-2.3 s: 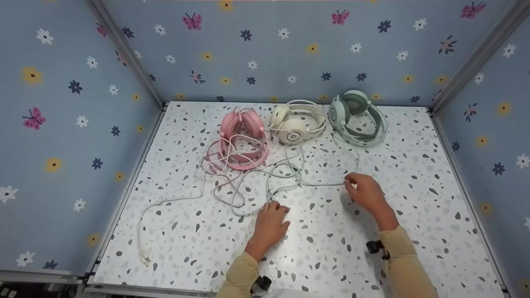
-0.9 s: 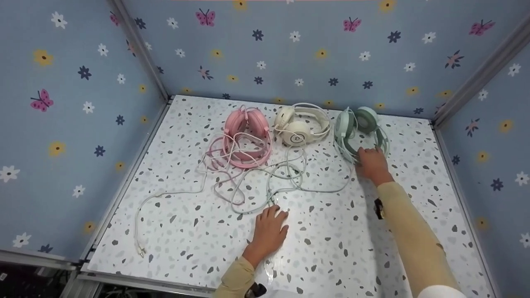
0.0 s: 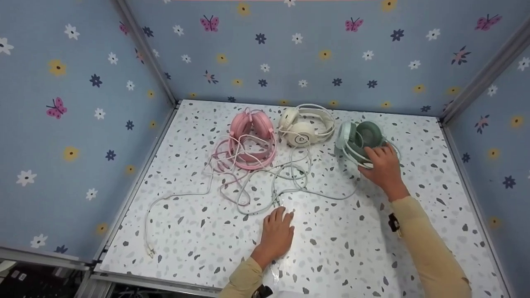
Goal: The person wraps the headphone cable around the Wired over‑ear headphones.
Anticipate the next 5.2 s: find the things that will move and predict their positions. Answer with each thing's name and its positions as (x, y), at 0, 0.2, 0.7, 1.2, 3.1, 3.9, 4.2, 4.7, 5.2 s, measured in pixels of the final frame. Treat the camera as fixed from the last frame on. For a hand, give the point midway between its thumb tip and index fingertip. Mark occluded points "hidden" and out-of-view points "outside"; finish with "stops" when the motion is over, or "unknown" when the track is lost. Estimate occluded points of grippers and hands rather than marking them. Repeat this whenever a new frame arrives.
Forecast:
mint green wired headphones: (364, 145) (363, 142) (363, 144) (358, 157) (341, 184) (324, 204) (327, 192) (329, 178) (328, 163)
left hand: (287, 216) (287, 215) (288, 214) (295, 209) (303, 195) (296, 172) (299, 163) (303, 158) (308, 178)
right hand: (356, 153) (361, 150) (376, 140) (379, 154) (381, 180) (347, 199) (349, 191) (342, 175) (349, 168)

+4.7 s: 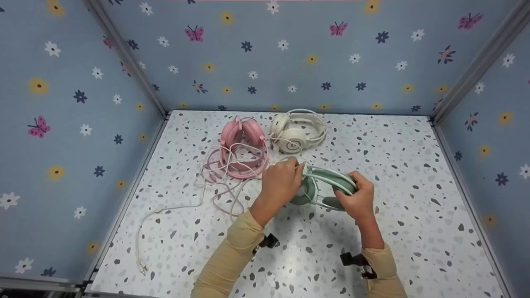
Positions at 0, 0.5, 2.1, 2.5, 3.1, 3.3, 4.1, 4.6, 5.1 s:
mint green wired headphones: (319, 186) (317, 171) (323, 179) (321, 199) (312, 203) (311, 206) (311, 193) (328, 166) (328, 169)
left hand: (293, 166) (299, 186) (292, 205) (290, 190) (283, 171) (285, 169) (287, 160) (297, 178) (304, 196)
right hand: (333, 182) (340, 174) (360, 180) (354, 191) (339, 201) (336, 201) (334, 185) (356, 168) (361, 171)

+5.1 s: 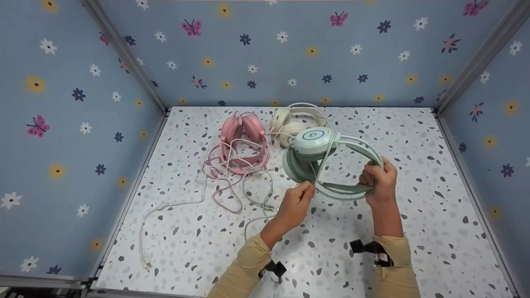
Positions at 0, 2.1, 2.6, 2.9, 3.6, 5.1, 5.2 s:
mint green wired headphones: (330, 163) (324, 188) (311, 195) (313, 191) (319, 178) (336, 174) (333, 179)
right hand: (363, 165) (361, 184) (337, 192) (336, 185) (345, 178) (376, 188) (374, 190)

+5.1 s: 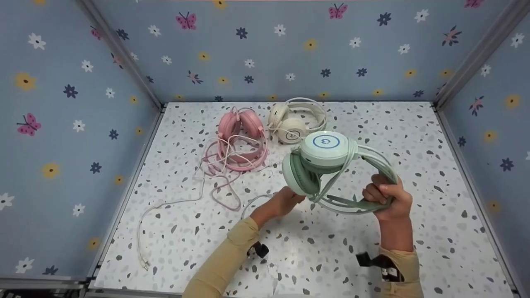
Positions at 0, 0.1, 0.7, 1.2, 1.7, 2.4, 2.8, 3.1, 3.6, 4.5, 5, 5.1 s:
mint green wired headphones: (335, 171) (333, 175) (316, 205) (313, 199) (324, 166) (318, 163) (325, 165) (322, 167) (323, 169) (307, 185) (313, 187) (321, 181)
left hand: (299, 192) (298, 185) (284, 173) (286, 164) (286, 153) (314, 177) (311, 196) (307, 195) (305, 194) (283, 190) (292, 187) (299, 181)
right hand: (377, 185) (374, 187) (347, 196) (340, 190) (349, 170) (351, 173) (360, 175) (354, 178) (351, 186) (331, 185) (351, 191) (354, 190)

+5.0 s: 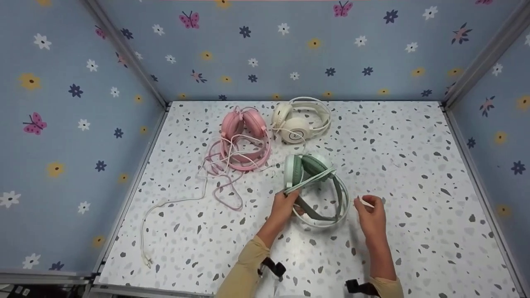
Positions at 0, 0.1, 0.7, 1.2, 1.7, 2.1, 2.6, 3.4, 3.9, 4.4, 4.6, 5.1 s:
mint green wired headphones: (315, 189) (323, 183) (351, 150) (354, 146) stops
left hand: (294, 188) (301, 182) (330, 147) (332, 143) (327, 157) (313, 186) (278, 209) (279, 209) (279, 206) (297, 187) (301, 200) (299, 212)
right hand: (354, 193) (357, 192) (357, 195) (345, 198) (342, 200) (341, 200) (337, 201) (325, 201) (306, 167) (306, 148) (306, 134) (296, 139)

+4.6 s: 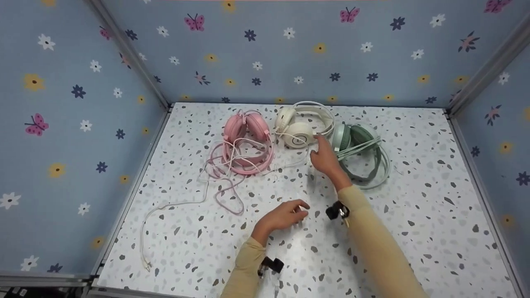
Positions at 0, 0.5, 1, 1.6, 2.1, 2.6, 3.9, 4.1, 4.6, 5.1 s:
cream white wired headphones: (304, 125) (301, 131) (302, 150) (310, 167) (324, 183) (328, 193) (329, 178) (329, 174) (334, 175) (344, 165)
left hand: (303, 206) (301, 218) (297, 219) (290, 214) (277, 195) (278, 178) unknown
right hand: (309, 139) (299, 143) (295, 171) (306, 178) (333, 165) (350, 177) (355, 166) (357, 163) (359, 161) (374, 155)

